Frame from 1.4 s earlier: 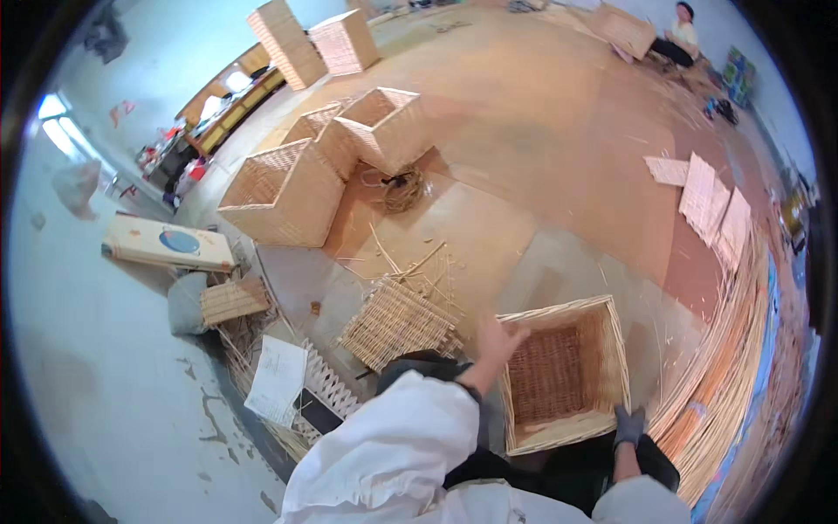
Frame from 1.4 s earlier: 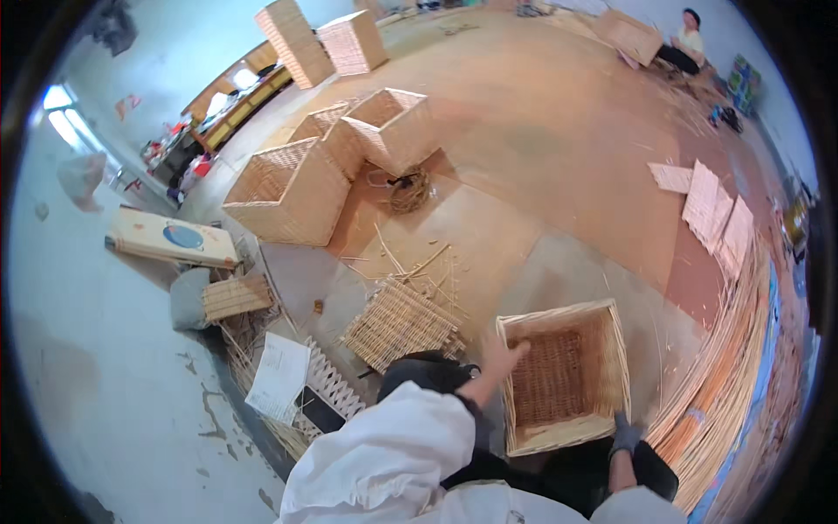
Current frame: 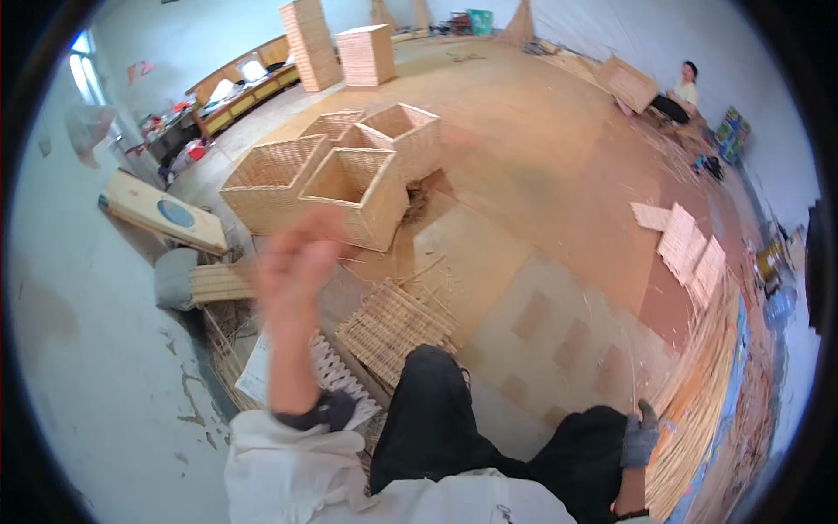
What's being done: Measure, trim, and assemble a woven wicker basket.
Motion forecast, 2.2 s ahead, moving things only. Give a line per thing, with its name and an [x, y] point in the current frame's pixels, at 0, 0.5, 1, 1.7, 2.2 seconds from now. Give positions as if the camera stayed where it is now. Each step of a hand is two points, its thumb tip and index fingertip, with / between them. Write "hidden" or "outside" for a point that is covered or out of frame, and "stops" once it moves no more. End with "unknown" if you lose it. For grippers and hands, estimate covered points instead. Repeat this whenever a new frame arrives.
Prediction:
right hand: [630, 417]/[640, 407] [631, 434]/[637, 430] [625, 448]/[635, 439] [619, 453]/[635, 437] [608, 426]/[622, 410]

